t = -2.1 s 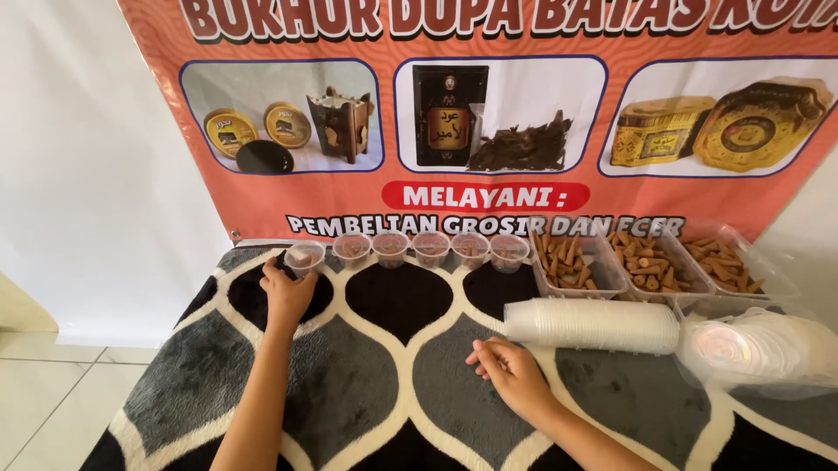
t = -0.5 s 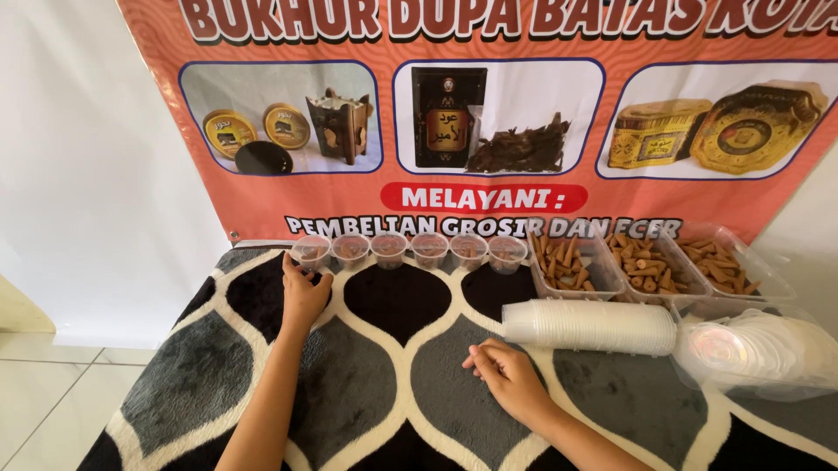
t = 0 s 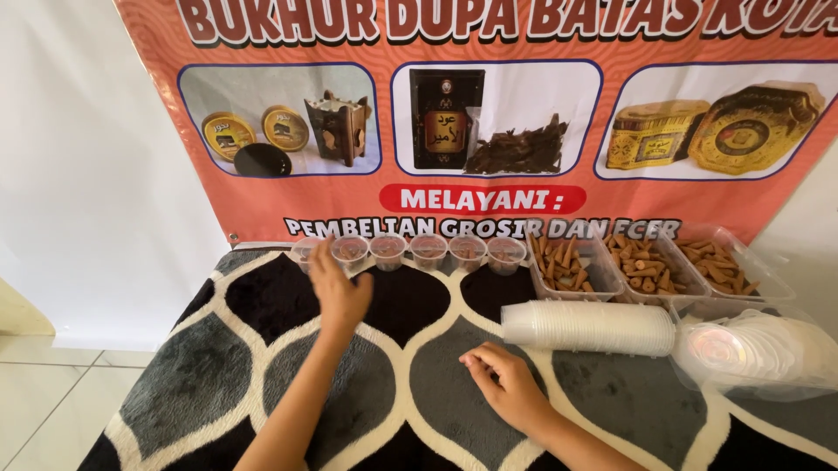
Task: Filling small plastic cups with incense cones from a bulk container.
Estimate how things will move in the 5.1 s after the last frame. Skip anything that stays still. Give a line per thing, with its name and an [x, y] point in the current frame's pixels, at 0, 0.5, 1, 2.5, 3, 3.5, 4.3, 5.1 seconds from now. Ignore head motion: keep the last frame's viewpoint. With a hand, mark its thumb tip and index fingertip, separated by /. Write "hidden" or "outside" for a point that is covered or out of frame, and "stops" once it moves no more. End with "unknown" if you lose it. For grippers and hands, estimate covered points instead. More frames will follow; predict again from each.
small clear plastic cup: hidden hidden [500, 323] [465, 312] [466, 312] [467, 312] [469, 314] [471, 319]
brown incense cone: hidden hidden hidden hidden hidden hidden [533, 247] [471, 314]
left hand: [361, 278]/[334, 237] [492, 376]/[514, 342] [514, 347]/[510, 296] [467, 342]/[459, 293] [464, 342]/[463, 293] [462, 340]/[463, 294] [466, 342]/[464, 295] [472, 336]/[474, 299]
right hand: [467, 360]/[456, 363] [544, 311]/[530, 303] [536, 328]/[528, 308] [545, 325]/[526, 312] [551, 272]/[549, 268] [557, 282]/[535, 275] [557, 282]/[526, 263] [493, 339]/[472, 329]

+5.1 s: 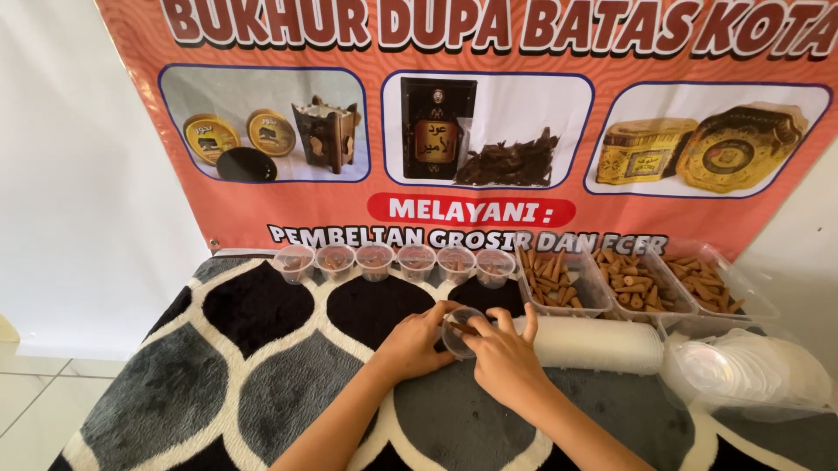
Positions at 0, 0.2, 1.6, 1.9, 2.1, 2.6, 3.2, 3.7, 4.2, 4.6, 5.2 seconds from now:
brown incense cone: hidden hidden hidden hidden [538, 267] [502, 270] [458, 328] stops
right hand: [483, 353]/[462, 342] [480, 354]/[465, 346] [540, 292]/[522, 269] [538, 295]/[528, 281] [545, 283]/[534, 270] [517, 277]/[513, 272] [466, 330]/[472, 336] [471, 334]/[477, 343] [523, 271]/[521, 266] [545, 283]/[534, 291] [529, 287]/[525, 292]

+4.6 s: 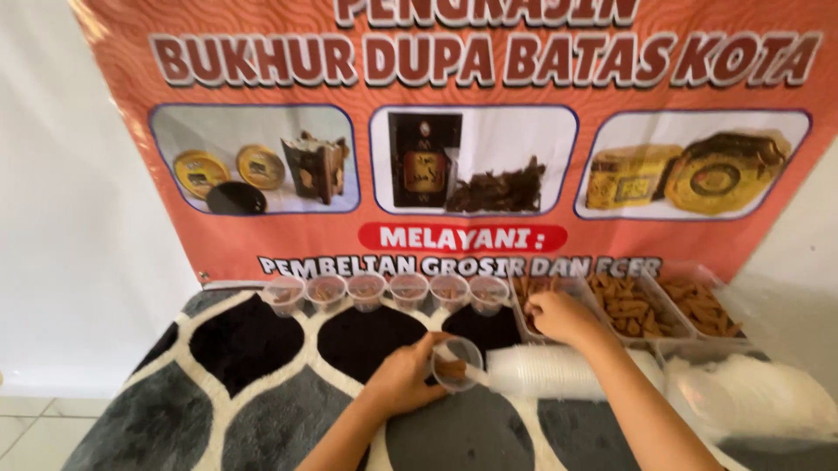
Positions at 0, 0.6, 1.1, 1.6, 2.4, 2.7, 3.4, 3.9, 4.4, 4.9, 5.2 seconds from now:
brown incense cone: hidden hidden [528, 303] [506, 307] [460, 359] [459, 359] [459, 357] [459, 357] [459, 357] hidden hidden
brown incense cone: hidden hidden hidden hidden hidden hidden hidden [528, 308] [529, 287] [460, 376] [453, 374]
right hand: [538, 312]/[528, 320] [523, 316]/[519, 321] [528, 306]/[529, 309] [518, 328]/[513, 322] [477, 384]/[468, 373] [476, 383]/[466, 374] [530, 298]/[524, 276] [550, 307]/[521, 302] [539, 284]/[532, 274] [466, 369]/[457, 355] [459, 364]/[451, 354]

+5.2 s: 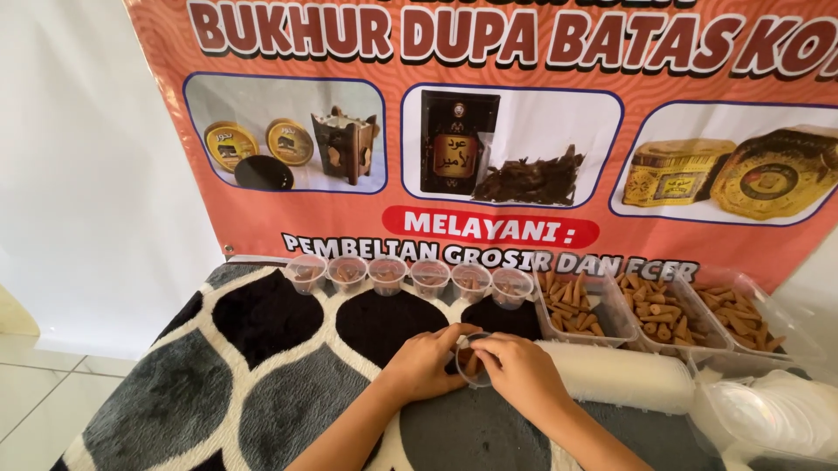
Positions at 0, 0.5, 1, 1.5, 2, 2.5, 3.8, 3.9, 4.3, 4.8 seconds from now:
brown incense cone: hidden hidden hidden hidden hidden [554, 282] [484, 368] stops
right hand: [478, 355]/[470, 345] [474, 357]/[468, 351] [570, 292]/[561, 285] [569, 310]/[540, 302] [575, 316]/[540, 295] [574, 295]/[547, 278] [499, 370]/[492, 360] [498, 370]/[493, 359] [553, 363]/[551, 345] [730, 395]/[741, 396]

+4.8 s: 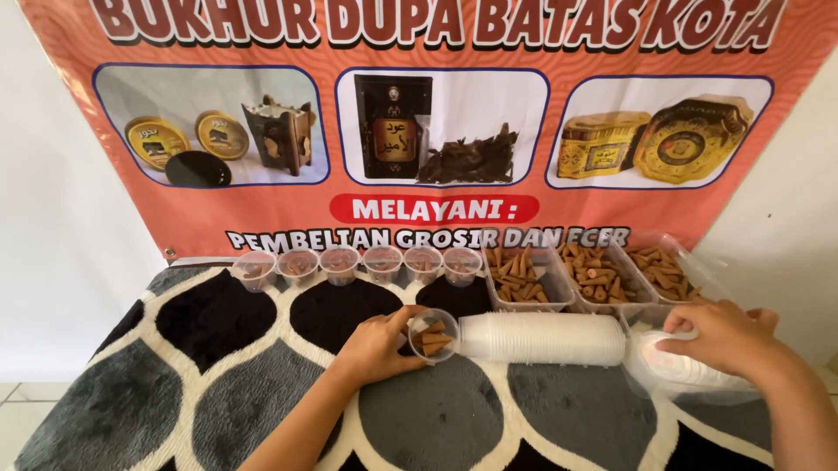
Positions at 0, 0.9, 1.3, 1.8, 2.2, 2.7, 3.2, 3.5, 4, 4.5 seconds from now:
small clear plastic cup: [432, 335] [429, 326] [437, 330] [456, 346] [455, 349] [471, 369] [480, 370] [481, 371] [483, 378] [482, 381]
clear round plastic lid: [676, 347] [605, 322] [480, 325] [459, 343] [459, 344] [472, 365] [483, 366] [483, 368] [484, 375] [483, 379]
left hand: [424, 363]/[427, 310] [431, 355]/[424, 303] [445, 364]/[432, 305] [456, 378]/[446, 303] [453, 376]/[460, 332] [467, 392]/[476, 353] [482, 367]/[470, 323] [474, 360]/[477, 333] [480, 368]/[480, 346] [481, 369]/[475, 355]
right hand: [657, 342]/[667, 342] [620, 334]/[596, 321] [495, 360]/[490, 356] [484, 374]/[471, 366] [483, 377]/[463, 361] [471, 367]/[465, 338] [483, 363]/[482, 332] [493, 361]/[484, 330] [490, 366]/[481, 342] [490, 371]/[480, 348]

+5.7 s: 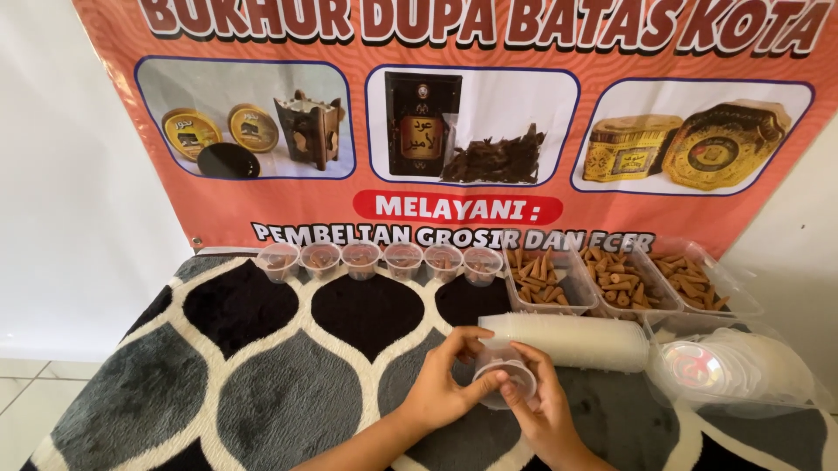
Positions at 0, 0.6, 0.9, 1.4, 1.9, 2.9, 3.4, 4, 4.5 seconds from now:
small clear plastic cup: [503, 378] [498, 390] [509, 384] [302, 367] [209, 303] [228, 263] stops
clear round plastic lid: [504, 385] [501, 388] [510, 382] [303, 359] [207, 296] [226, 258] stops
left hand: [503, 373]/[493, 336] [500, 373]/[497, 357] [502, 448]/[505, 342] [325, 386]/[298, 355] [228, 315]/[175, 299] [239, 283]/[185, 258] [236, 287]/[191, 259] [218, 274]/[185, 245] [489, 403]/[505, 357]
right hand: [506, 378]/[511, 343] [500, 384]/[504, 362] [508, 377]/[512, 357] [472, 409]/[459, 396] [464, 410]/[461, 425] [466, 414]/[474, 426] [466, 411]/[467, 427] [468, 409]/[470, 426] [509, 367]/[508, 338]

